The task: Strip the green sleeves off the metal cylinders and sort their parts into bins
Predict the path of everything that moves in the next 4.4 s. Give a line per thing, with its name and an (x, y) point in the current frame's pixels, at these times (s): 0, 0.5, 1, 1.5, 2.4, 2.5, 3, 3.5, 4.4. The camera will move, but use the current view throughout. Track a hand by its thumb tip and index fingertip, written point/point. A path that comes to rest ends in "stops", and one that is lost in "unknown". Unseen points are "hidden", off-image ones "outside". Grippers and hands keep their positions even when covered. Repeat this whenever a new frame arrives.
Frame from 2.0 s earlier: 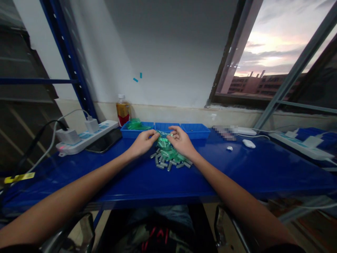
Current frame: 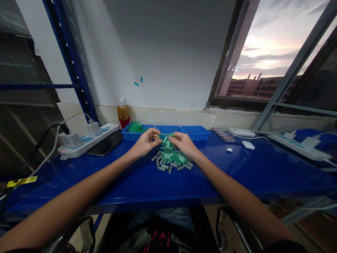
small green translucent plastic sleeve: (165, 141) (168, 136) (161, 134) (168, 137) (169, 138) (165, 136) (150, 127) (142, 117) hidden
left hand: (162, 141)/(159, 135) (159, 138)/(159, 139) (158, 134)/(155, 137) (168, 149)/(166, 148) (164, 143)/(168, 140) (162, 135)/(164, 142) (147, 128)/(147, 128) (138, 120)/(138, 117) (152, 132)/(149, 135)
right hand: (167, 138)/(169, 141) (172, 138)/(172, 137) (167, 143)/(166, 140) (173, 134)/(171, 137) (170, 135)/(168, 136) (170, 136)/(166, 134) (167, 142)/(164, 138) (169, 140)/(168, 139) (169, 144)/(168, 141)

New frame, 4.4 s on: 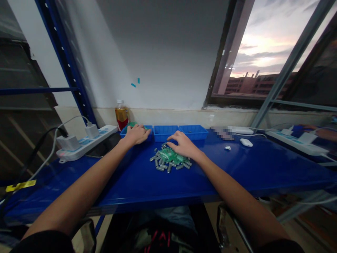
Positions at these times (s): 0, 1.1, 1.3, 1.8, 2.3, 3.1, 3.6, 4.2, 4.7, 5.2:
small green translucent plastic sleeve: (166, 154) (164, 137) (168, 136) (166, 133) (163, 130) (169, 133) (166, 134) (165, 134) (164, 133) (166, 138)
left hand: (151, 132)/(148, 135) (160, 134)/(159, 134) (163, 136)/(164, 133) (158, 135)/(160, 138) (160, 132)/(159, 133) (166, 137)/(164, 142) (163, 136)/(161, 138) (162, 133)/(160, 135) (160, 133)/(157, 127) (161, 136)/(163, 135)
right hand: (167, 144)/(167, 141) (169, 141)/(169, 137) (171, 137)/(172, 135) (172, 137)/(172, 136) (172, 138)/(169, 135) (174, 131)/(176, 132) (170, 136)/(175, 135) (170, 136)/(177, 137) (173, 136)/(172, 136) (173, 139)/(172, 141)

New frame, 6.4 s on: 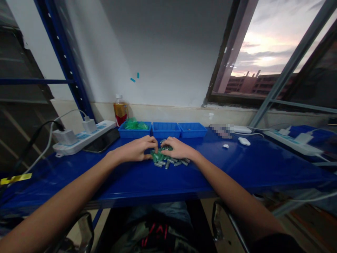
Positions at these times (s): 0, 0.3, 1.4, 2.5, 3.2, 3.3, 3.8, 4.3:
small green translucent plastic sleeve: (157, 155) (159, 136) (162, 135) (164, 132) (160, 136) stops
left hand: (152, 155)/(157, 153) (154, 134)/(152, 134) (159, 135)/(155, 134) (155, 131)/(154, 132) (158, 133)/(154, 139) (160, 134)/(155, 139) (159, 137)/(156, 138) (159, 136)/(153, 138)
right hand: (162, 153)/(161, 148) (167, 132)/(163, 138) (165, 135)/(169, 135) (169, 132)/(171, 133) (165, 131)/(165, 135) (162, 135)/(164, 136) stops

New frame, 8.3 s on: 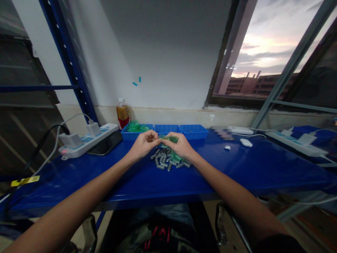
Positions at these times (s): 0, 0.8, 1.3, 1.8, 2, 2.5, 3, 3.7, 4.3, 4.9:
small green translucent plastic sleeve: (167, 138) (163, 140) (143, 125) (140, 146) (140, 146) (141, 137) (146, 123) (146, 128) hidden hidden
small green translucent plastic sleeve: (176, 157) (176, 157) (176, 157) (176, 157) (176, 157) (176, 157) (176, 157) (176, 157) (179, 155) (175, 150)
left hand: (163, 140)/(156, 141) (158, 139)/(155, 143) (136, 126)/(134, 127) (138, 134)/(138, 133) (141, 152)/(142, 144) (143, 140)/(141, 140) (143, 118)/(140, 121) (151, 125)/(147, 126) (149, 137)/(151, 137) (165, 144)/(165, 144)
right hand: (162, 141)/(163, 142) (171, 141)/(167, 132) (168, 144)/(168, 135) (166, 147)/(166, 139) (166, 150)/(166, 142) (166, 151)/(166, 143) (167, 151)/(166, 143) (169, 149)/(168, 142) (177, 155)/(173, 147) (175, 146)/(171, 144)

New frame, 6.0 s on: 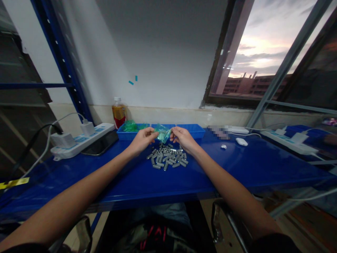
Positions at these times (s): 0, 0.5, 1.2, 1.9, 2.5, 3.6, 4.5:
small green translucent plastic sleeve: (163, 135) (164, 137) (157, 140) (156, 141) (156, 140) (163, 136) (161, 132)
left hand: (159, 134)/(156, 137) (162, 138)/(160, 136) (161, 139)/(162, 138) (160, 141)/(161, 141) (160, 141)/(161, 141) (160, 135)/(158, 134) (158, 133)/(157, 130)
right hand: (170, 128)/(171, 134) (168, 131)/(170, 134) (163, 135)/(165, 139) (161, 135)/(162, 141) (161, 134)/(163, 141) (169, 131)/(170, 128) (166, 133)/(164, 137)

